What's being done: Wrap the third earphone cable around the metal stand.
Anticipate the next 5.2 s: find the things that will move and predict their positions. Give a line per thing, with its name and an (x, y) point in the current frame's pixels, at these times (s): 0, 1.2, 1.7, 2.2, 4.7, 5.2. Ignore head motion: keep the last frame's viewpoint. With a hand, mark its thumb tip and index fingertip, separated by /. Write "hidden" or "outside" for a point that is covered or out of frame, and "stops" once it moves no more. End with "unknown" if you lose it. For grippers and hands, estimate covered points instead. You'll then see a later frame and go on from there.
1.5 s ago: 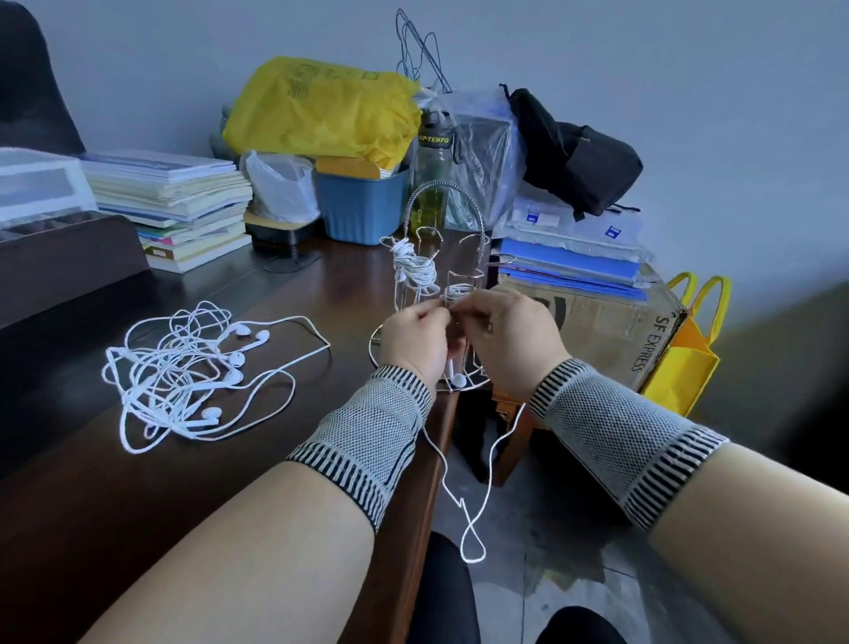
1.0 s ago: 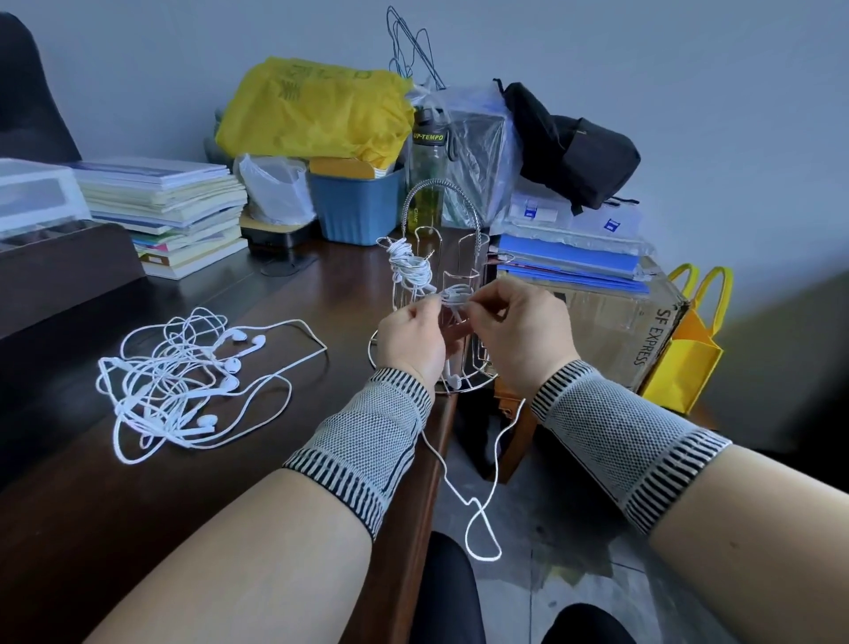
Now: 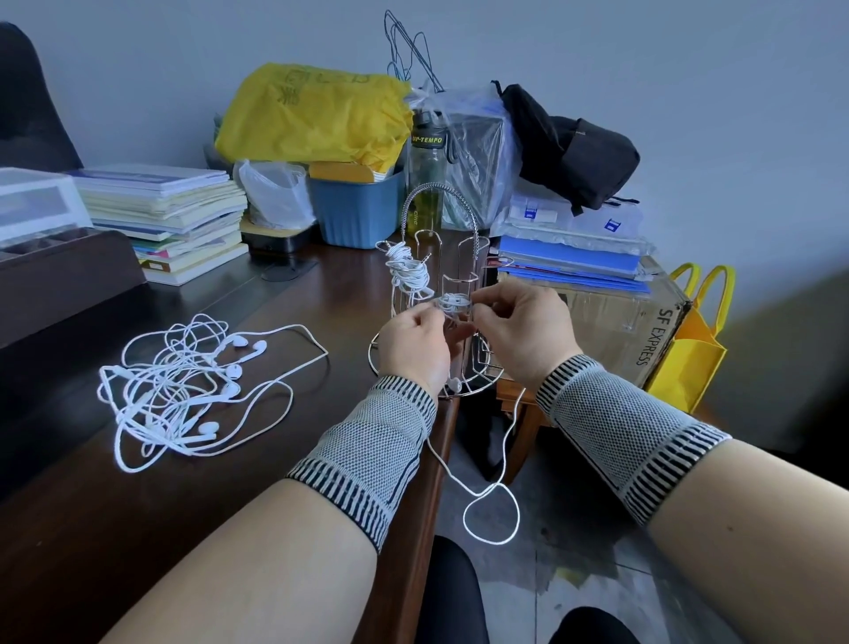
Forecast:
white earphone cable: (455, 312) (459, 313) (457, 304) (463, 311) (432, 317) (448, 298)
left hand: (440, 310)/(460, 311) (447, 302)/(471, 299) (443, 291)/(449, 282) (450, 295)/(452, 288) (454, 320)/(463, 304) (438, 296)/(436, 284)
right hand: (477, 303)/(467, 299) (484, 282)/(472, 262) (468, 291)/(463, 252) (481, 315)/(483, 312) (436, 271)/(445, 280) (481, 295)/(479, 308)

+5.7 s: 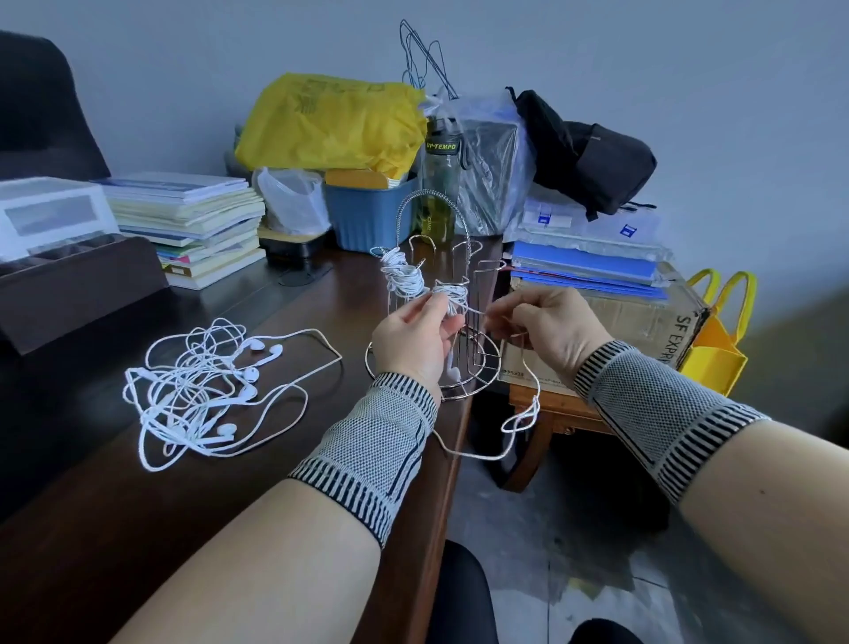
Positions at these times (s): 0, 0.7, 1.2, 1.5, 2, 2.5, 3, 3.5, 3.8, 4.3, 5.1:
white earphone cable: (454, 305) (444, 315) (444, 307) (444, 308) (436, 304) (435, 309) (431, 309) (433, 306) (435, 306) (436, 305) (427, 307)
metal wire stand: (432, 299) (432, 299) (432, 299) (432, 299) (434, 295) (432, 297) (422, 296) (420, 298) (418, 298) (421, 299) (412, 298)
left hand: (445, 296)/(441, 294) (425, 301)/(431, 307) (462, 322)/(451, 349) (444, 247)/(442, 284) (394, 265)/(384, 312) (389, 312)/(407, 315) (384, 342)/(401, 337) (437, 350)/(430, 377) (409, 335)/(400, 361) (406, 246)/(418, 278) (392, 334)/(417, 334)
right hand: (518, 323)/(490, 321) (463, 317)/(465, 326) (465, 312)/(466, 324) (465, 293)/(467, 315) (460, 289)/(468, 312) (455, 292)/(463, 308) (450, 299)/(460, 304) (439, 337)/(419, 324) (443, 322)/(438, 317) (457, 298)/(453, 309) (445, 304)/(451, 306)

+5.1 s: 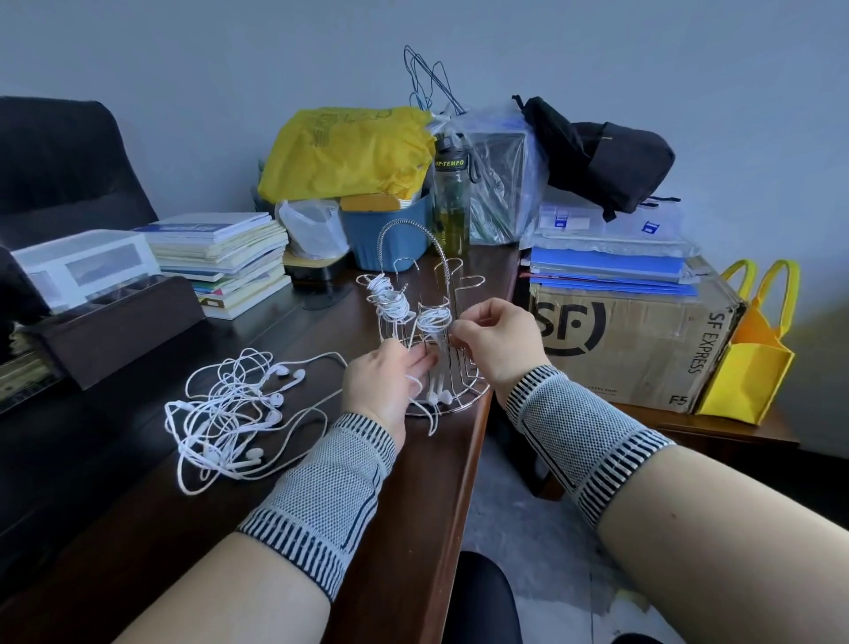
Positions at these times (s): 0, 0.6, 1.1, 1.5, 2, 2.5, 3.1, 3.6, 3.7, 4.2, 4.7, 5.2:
white earphone cable: (434, 329) (430, 326) (435, 326) (435, 322) (434, 325) (429, 328) (422, 333) (417, 333) stops
left hand: (402, 357)/(424, 357) (432, 363)/(418, 388) (438, 376)/(409, 355) (459, 358)/(459, 375) (428, 287)/(428, 309) (408, 277)/(386, 312) (396, 336)/(413, 361) (405, 342)/(413, 365) (409, 349)/(409, 358) (414, 350)/(400, 372) (386, 351)/(398, 350) (394, 342)/(402, 340)
right hand: (453, 325)/(458, 327) (429, 360)/(419, 346) (441, 332)/(439, 336) (442, 335)/(436, 337) (440, 323)/(439, 341) (446, 315)/(442, 335) (438, 310)/(437, 336) (445, 312)/(442, 326) (441, 310)/(442, 327) (427, 292)/(434, 326) (424, 295)/(432, 318) (425, 295)/(432, 315)

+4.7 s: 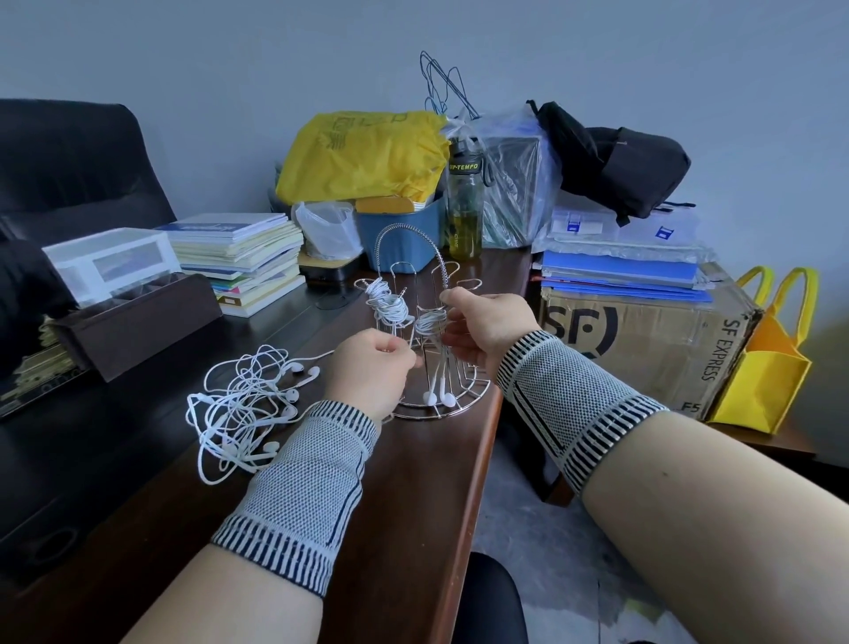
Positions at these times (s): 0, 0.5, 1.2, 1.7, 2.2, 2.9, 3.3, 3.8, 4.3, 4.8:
metal wire stand: (419, 324) (420, 324) (420, 324) (420, 323) (420, 323) (417, 321) (408, 325) (405, 326) (402, 328) (413, 327)
left hand: (400, 350)/(412, 349) (408, 341)/(416, 339) (418, 332)/(424, 338) (409, 336)/(420, 358) (437, 292)/(414, 344) (409, 301)/(390, 345) (395, 349)/(401, 340) (417, 321)/(413, 334) (407, 285)/(414, 319) (398, 291)/(402, 326)
right hand: (438, 295)/(446, 318) (439, 296)/(446, 315) (442, 295)/(448, 316) (439, 293)/(443, 323) (434, 291)/(434, 319) (450, 321)/(434, 312) (446, 348)/(421, 330) (421, 337)/(419, 332) (431, 315)/(431, 329) (445, 313)/(441, 341)

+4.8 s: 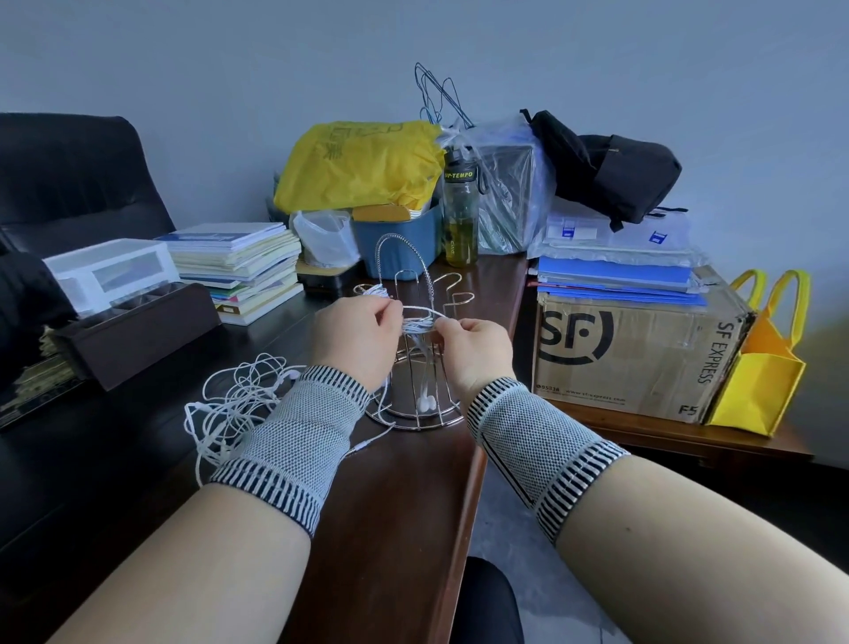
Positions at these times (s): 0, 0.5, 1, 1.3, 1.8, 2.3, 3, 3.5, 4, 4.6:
left hand: (393, 298)/(398, 333) (390, 317)/(393, 325) (395, 351)/(395, 349) (394, 349)/(405, 343) (401, 348)/(414, 352) (391, 297)/(400, 335) (386, 362)/(402, 381) (404, 360)/(405, 393) (410, 361)/(412, 376) (401, 326)/(398, 355)
right hand: (439, 320)/(437, 347) (438, 319)/(444, 347) (432, 341)/(436, 336) (431, 366)/(401, 331) (420, 345)/(414, 337) (434, 319)/(425, 339) (434, 320)/(437, 334) (428, 344)/(420, 338) (435, 359)/(398, 336) (416, 342)/(412, 345)

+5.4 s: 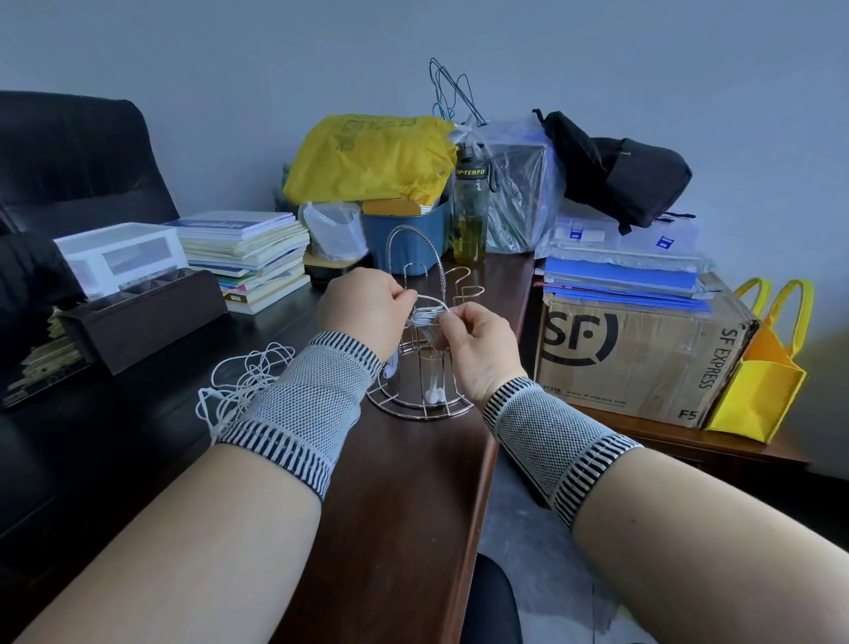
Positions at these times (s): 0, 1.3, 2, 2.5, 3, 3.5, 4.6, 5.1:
white earphone cable: (426, 319) (428, 321) (433, 323) (439, 323) (431, 331) (441, 395) (457, 328) (459, 326)
left hand: (405, 282)/(394, 316) (436, 329)/(438, 335) (429, 318)/(438, 326) (437, 316)/(442, 328) (435, 321)/(444, 335) (394, 347)/(424, 367) (435, 317)/(446, 312) (446, 326)/(444, 323)
right hand: (445, 311)/(438, 331) (427, 348)/(433, 363) (457, 331)/(458, 351) (479, 281)/(487, 288) (414, 287)/(425, 286) (445, 354)/(442, 349) (457, 342)/(458, 353) (458, 335)/(459, 345)

